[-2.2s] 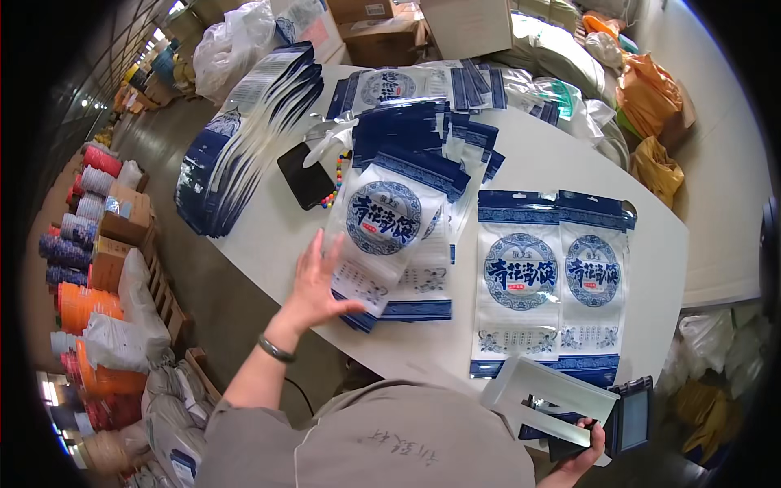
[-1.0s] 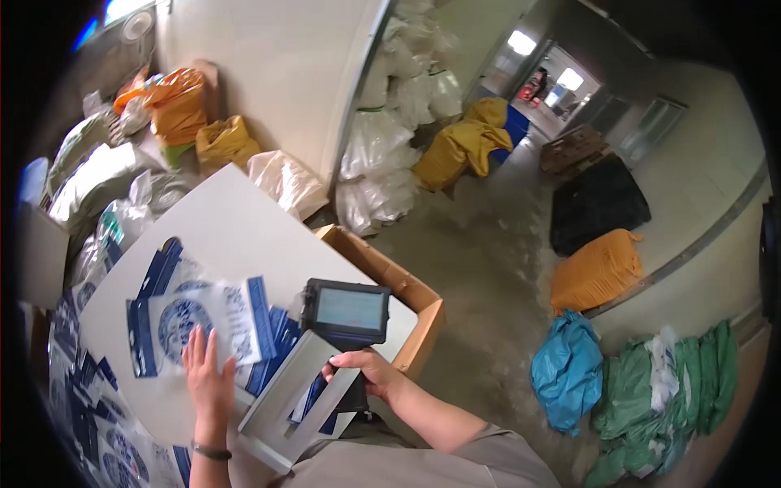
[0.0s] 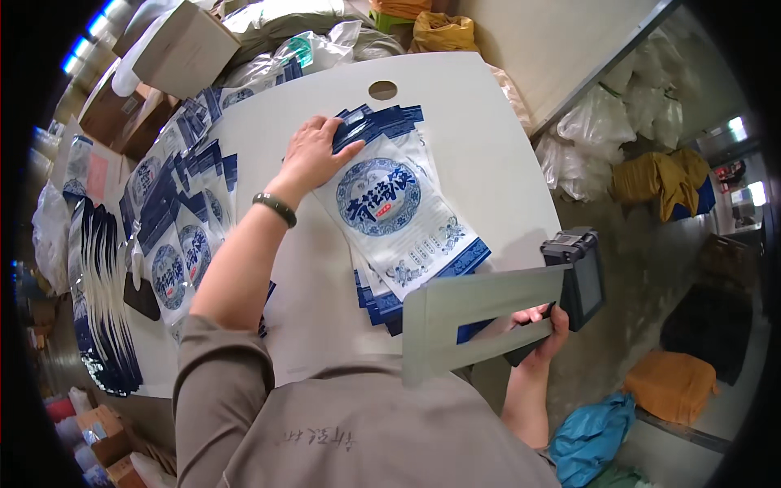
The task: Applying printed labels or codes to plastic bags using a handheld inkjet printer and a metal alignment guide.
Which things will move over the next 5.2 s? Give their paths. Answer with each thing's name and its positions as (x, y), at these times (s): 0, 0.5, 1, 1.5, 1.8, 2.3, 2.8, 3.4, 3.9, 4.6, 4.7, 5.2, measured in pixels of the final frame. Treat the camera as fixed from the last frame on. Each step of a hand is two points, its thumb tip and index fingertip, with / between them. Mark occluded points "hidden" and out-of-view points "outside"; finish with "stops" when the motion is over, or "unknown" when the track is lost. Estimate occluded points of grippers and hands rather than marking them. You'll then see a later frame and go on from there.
black handheld inkjet printer: (571, 290) (591, 276) (539, 207) (547, 208) (547, 238) (547, 235) (542, 233) (549, 253) (543, 252) (514, 257) (512, 258) (470, 263)
slotted metal alignment guide: (481, 320) (508, 241) (427, 196) (437, 206) (441, 219) (442, 222) (421, 269) (400, 259) (401, 259) (407, 262) (405, 262) (395, 265)
blue and white plastic bag: (393, 213) (407, 265) (403, 250) (395, 250) (397, 248) (397, 244) (392, 235) stops
left hand: (361, 146)/(339, 118) (367, 324)/(399, 284) (394, 308)/(403, 293) (364, 296)/(379, 254) (376, 316)/(393, 268) (404, 325)/(410, 299) (364, 282)/(353, 260) (359, 283)/(342, 273) (359, 276)/(339, 268) (367, 270)/(348, 275) stops
right hand: (555, 308)/(544, 302) (580, 270)/(567, 267) (516, 207)/(507, 204) (518, 211)/(510, 207) (526, 238)/(517, 235) (523, 235)/(511, 234) (512, 253)/(492, 257) (537, 261)/(515, 253) (524, 267)/(505, 258) (492, 294)/(484, 280) (492, 293)/(484, 278) (464, 310)/(460, 299)

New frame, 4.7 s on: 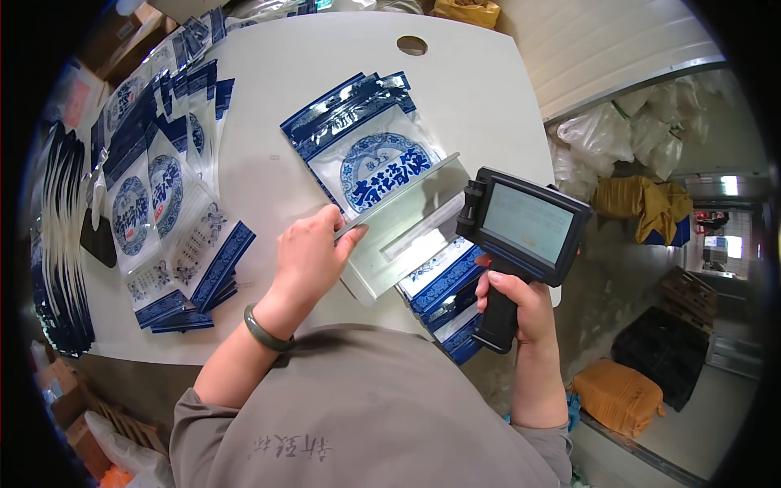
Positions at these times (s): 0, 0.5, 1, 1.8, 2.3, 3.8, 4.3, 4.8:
black handheld inkjet printer: (520, 244) (477, 242) (428, 250) (554, 263) (538, 273) (545, 252) (543, 241) (529, 231)
slotted metal alignment guide: (403, 228) (392, 229) (401, 226) (436, 295) (416, 258) (448, 249) (441, 249) (420, 238)
blue and white plastic bag: (395, 200) (395, 200) (395, 200) (395, 200) (392, 163) (160, 215) (146, 223) (170, 173)
left hand: (360, 230)/(337, 232) (360, 226)/(338, 226) (361, 227)/(339, 225) (379, 278)/(352, 279) (365, 181)/(333, 181) (205, 228)/(143, 201) (196, 296)/(130, 261) (134, 274)/(111, 276)
right hand: (495, 276)/(485, 259) (463, 289)/(460, 277) (435, 299)/(431, 279) (540, 282)/(529, 259) (500, 286)/(492, 279) (529, 268)/(519, 267) (524, 261)/(514, 261) (512, 247)/(501, 247)

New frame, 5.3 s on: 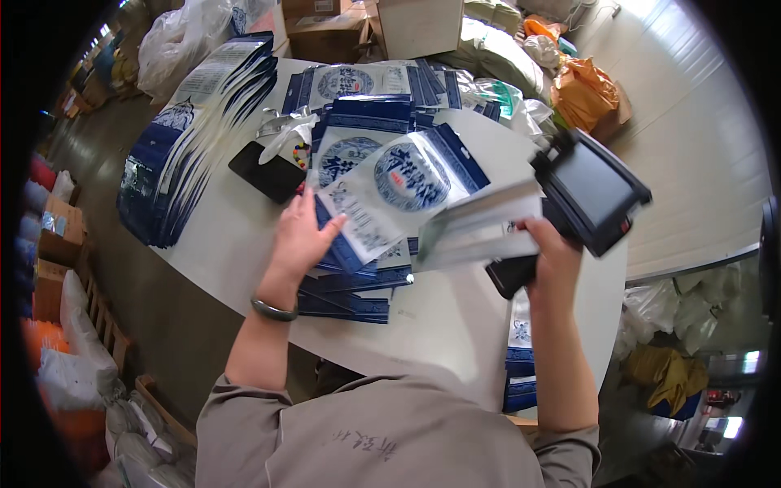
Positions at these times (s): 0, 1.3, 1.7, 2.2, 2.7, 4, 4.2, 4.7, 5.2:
black handheld inkjet printer: (578, 207) (613, 268) (636, 377) (616, 384) (608, 377) (530, 311) (602, 335) (601, 377) (589, 387)
slotted metal alignment guide: (478, 224) (503, 274) (571, 343) (542, 312) (530, 309) (519, 302) (534, 307) (528, 366) (512, 366)
blue and white plastic bag: (398, 195) (366, 177) (350, 199) stops
blue and white plastic bag: (525, 315) (525, 315) (525, 315) (525, 315) (525, 315) (525, 315) (525, 315) (525, 315) (558, 292)
left hand: (343, 219)/(309, 190) (370, 275)/(355, 215) (411, 283)/(396, 224) (507, 301)/(507, 283) (502, 291)/(495, 272) (479, 280)/(477, 269) (500, 285)/(497, 274) (492, 332)/(489, 324) (509, 281)/(490, 278)
right hand: (533, 221)/(535, 218) (581, 278)/(569, 278) (619, 377)/(612, 373) (604, 382)/(595, 370) (591, 380)/(583, 368) (520, 346)/(517, 353) (581, 353)/(576, 356) (579, 385)/(578, 372) (562, 393)/(565, 377)

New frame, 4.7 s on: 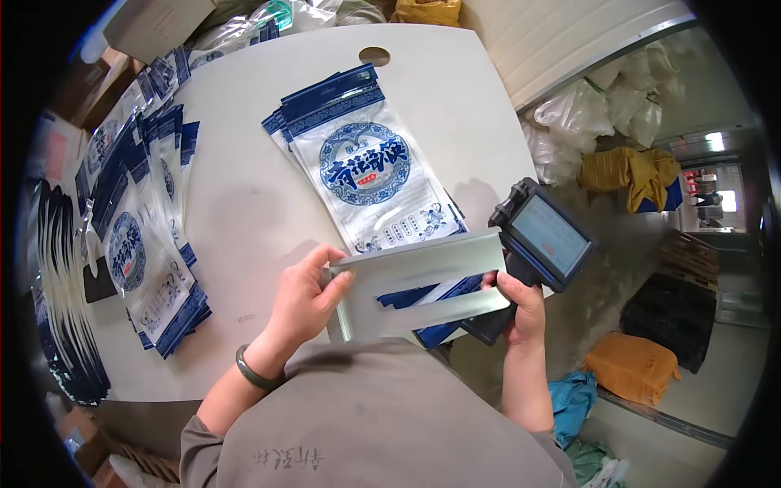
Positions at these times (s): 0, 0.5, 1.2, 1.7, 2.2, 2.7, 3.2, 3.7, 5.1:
black handheld inkjet printer: (535, 246) (530, 258) (536, 258) (584, 275) (593, 323) (581, 307) (583, 305) (579, 300) (537, 223)
slotted metal alignment guide: (417, 285) (414, 283) (426, 291) (494, 291) (527, 301) (514, 285) (514, 283) (509, 282) (400, 272)
blue and white plastic bag: (376, 185) (372, 189) (142, 262) (140, 278) stops
stack of blue and white plastic bags: (378, 205) (378, 205) (378, 205) (378, 205) (370, 226) (352, 257) (348, 266) (332, 189) (361, 214)
blue and white plastic bag: hidden hidden (379, 187) (379, 187) (369, 223) (353, 257) (352, 269) (325, 164) (357, 209)
left hand: (347, 274)/(340, 265) (339, 200)/(315, 213) (120, 280)/(106, 271) (277, 191)/(299, 171) (389, 219)/(411, 185) (377, 245)/(390, 213) (372, 246)/(380, 222) (305, 137)/(295, 134) (336, 285)/(325, 256)
right hand: (505, 273)/(500, 251) (495, 284)/(493, 259) (509, 285)/(497, 285) (565, 298)/(556, 298) (576, 333)/(569, 329) (569, 315)/(562, 312) (569, 315)/(562, 312) (566, 310)/(558, 307) (515, 253)/(499, 238)

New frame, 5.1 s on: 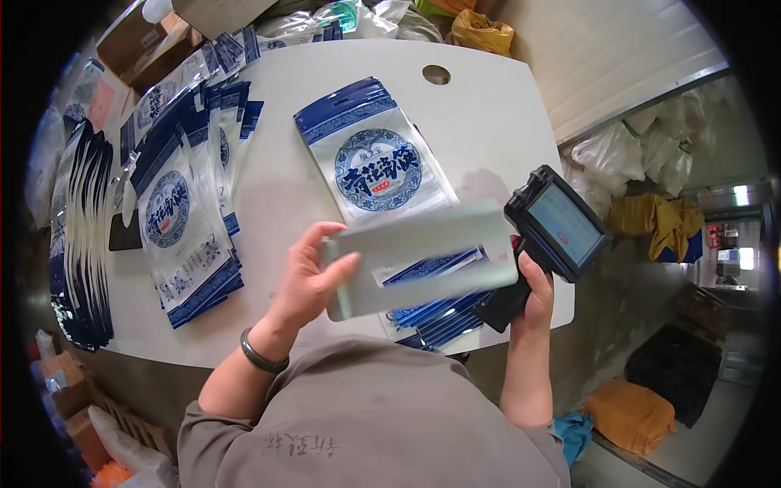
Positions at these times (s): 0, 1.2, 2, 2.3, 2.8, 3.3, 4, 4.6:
black handheld inkjet printer: (547, 237) (499, 269) (498, 249) (442, 256) (466, 230) (551, 255) (554, 267) (546, 259)
slotted metal alignment guide: (420, 261) (405, 234) (398, 234) (396, 234) (399, 234) (432, 296) (461, 268) (455, 279)
blue and white plastic bag: (386, 193) (386, 193) (386, 193) (386, 193) (386, 193) (386, 193) (404, 195) (165, 199)
left hand: (362, 262)/(356, 236) (358, 247)/(340, 236) (357, 239)/(338, 224) (361, 240)/(343, 222) (361, 239)/(344, 222) (375, 281)/(364, 269) (375, 175)/(348, 152) (131, 202)/(118, 190)
right hand: (524, 260)/(512, 247) (464, 299)/(454, 268) (469, 291)/(465, 273) (439, 305)/(439, 285) (458, 273)/(463, 272) (522, 275)/(518, 262) (528, 278)/(515, 274) (525, 279)/(511, 276)

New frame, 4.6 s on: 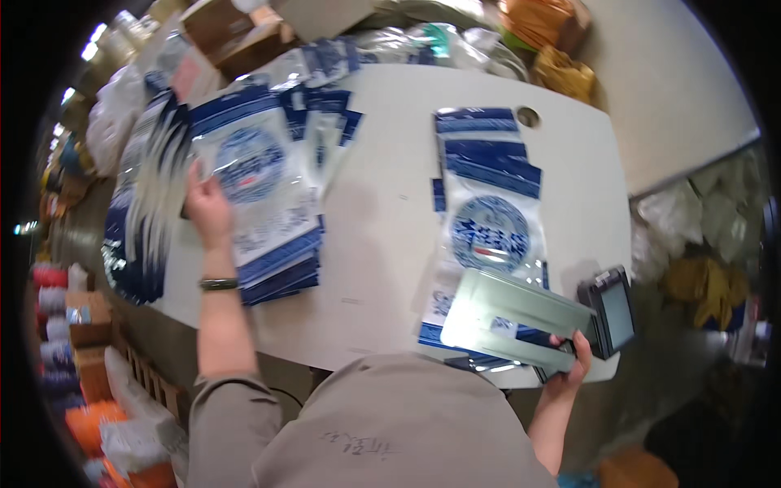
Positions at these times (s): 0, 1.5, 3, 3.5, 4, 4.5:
black handheld inkjet printer: (603, 317) (622, 342) (533, 300) (509, 283) (610, 308) (599, 330)
slotted metal alignment guide: (517, 321) (497, 285) (487, 263) (492, 263) (493, 267) (499, 338)
blue and white plastic bag: (256, 183) (256, 199) stops
left hand: (219, 177)/(207, 162) (457, 278)/(452, 257) (450, 252)/(435, 233) (451, 253)/(437, 233) (445, 253)/(434, 238) (457, 255)/(432, 255)
right hand: (581, 333)/(569, 328) (600, 345)/(595, 326) (510, 340)/(515, 321) (496, 324)/(503, 315) (582, 313)/(576, 312) (568, 348)/(569, 327)

